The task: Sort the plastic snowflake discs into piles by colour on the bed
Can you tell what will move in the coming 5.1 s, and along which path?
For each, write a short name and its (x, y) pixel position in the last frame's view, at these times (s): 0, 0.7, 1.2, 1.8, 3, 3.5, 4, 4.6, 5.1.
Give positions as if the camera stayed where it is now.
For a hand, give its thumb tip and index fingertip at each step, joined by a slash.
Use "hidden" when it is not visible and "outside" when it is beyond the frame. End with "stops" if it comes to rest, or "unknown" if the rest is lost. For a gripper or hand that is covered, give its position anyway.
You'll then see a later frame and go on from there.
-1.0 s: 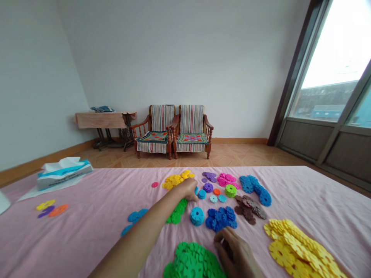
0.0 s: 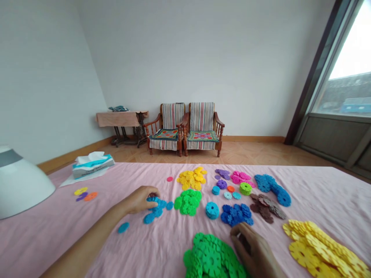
small light blue disc stack: (216, 191) (216, 191) (216, 191) (216, 189) (168, 183) (153, 201) hidden hidden hidden
left hand: (155, 203)/(160, 201) (158, 213)/(161, 210) (199, 195)/(203, 192) (215, 197)/(216, 191) (170, 190)/(171, 187) (150, 207)/(157, 201) (149, 213)/(151, 197) (164, 216)/(169, 197) (162, 216)/(166, 196)

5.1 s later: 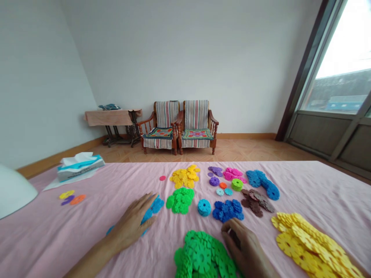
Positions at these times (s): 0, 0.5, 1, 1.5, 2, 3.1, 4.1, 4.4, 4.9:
lime green disc stack: (237, 185) (237, 185) (237, 185) (237, 185) (237, 185) (235, 183) (231, 185) (231, 185) (229, 189)
large light blue disc stack: (204, 207) (204, 207) (204, 207) (204, 207) (204, 207) (204, 207) (203, 204) (205, 197) (205, 198)
right hand: (224, 233)/(224, 239) (225, 230)/(223, 235) (220, 180)/(218, 177) (211, 182)/(213, 178) (208, 185)/(210, 181) (232, 184)/(233, 182) (203, 212)/(199, 204) (206, 198)/(205, 184) (229, 184)/(231, 184)

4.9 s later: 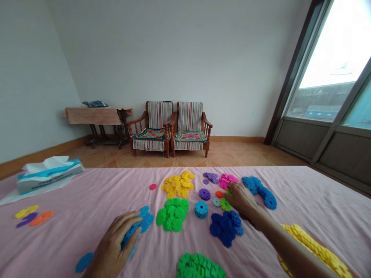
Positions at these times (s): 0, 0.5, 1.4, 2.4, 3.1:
lime green disc stack: (227, 199) (225, 203) (233, 194) (238, 194) (228, 199)
right hand: (226, 192)/(228, 192) (225, 209)/(221, 202) (236, 185)/(236, 188) (220, 206)/(211, 192) (227, 201)/(220, 197)

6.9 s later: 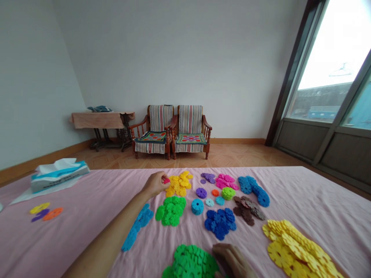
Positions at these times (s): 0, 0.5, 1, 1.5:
small red disc: (166, 181) (195, 181) (197, 185) (197, 185)
left hand: (168, 185)/(167, 182) (194, 186)/(198, 180) (186, 185)/(192, 176) (152, 251)/(159, 245)

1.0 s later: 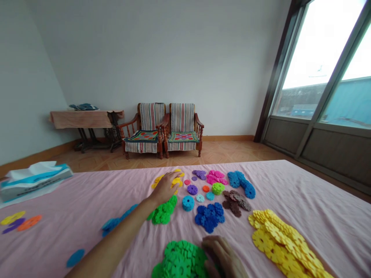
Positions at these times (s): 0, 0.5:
left hand: (177, 183)/(182, 174) (141, 252)/(149, 245)
right hand: (205, 262)/(201, 248) (215, 250)/(208, 244)

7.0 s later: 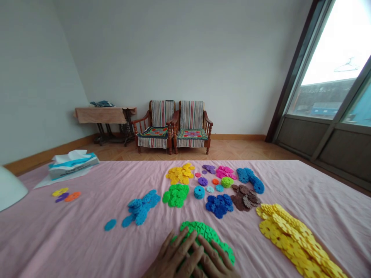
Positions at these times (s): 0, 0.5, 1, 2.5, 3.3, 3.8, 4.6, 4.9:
pile of small light blue discs: (142, 207) (142, 207) (146, 204) (178, 207) stops
lime green disc stack: (227, 182) (227, 182) (227, 182) (227, 182) (227, 182) (227, 182) (227, 182) (218, 176)
pile of large green discs: (203, 241) (199, 219) (193, 217) stops
pile of large yellow discs: (293, 238) (293, 238) (283, 231) (236, 222) (224, 210) stops
pile of small yellow discs: (180, 174) (180, 174) (180, 174) (180, 174) (186, 172) (184, 175) (192, 178) (197, 188)
pile of large blue discs: (250, 178) (250, 178) (250, 178) (250, 178) (244, 173) (243, 175) (230, 182) (217, 193)
pile of dark blue discs: (219, 205) (222, 200) (225, 197) (225, 197) hidden hidden hidden hidden
left hand: (186, 271)/(199, 253) (186, 224)/(188, 196) (142, 208)/(136, 193) (240, 274)/(253, 260) (184, 172)/(184, 167) (192, 168)/(187, 162) (196, 176)/(196, 176) (201, 176)/(204, 177)
right hand: (197, 276)/(185, 258) (220, 234)/(215, 207) (289, 237)/(288, 212) outside/(290, 263) (242, 172)/(244, 169) (238, 173)/(242, 168) (226, 181)/(225, 176) (217, 173)/(215, 173)

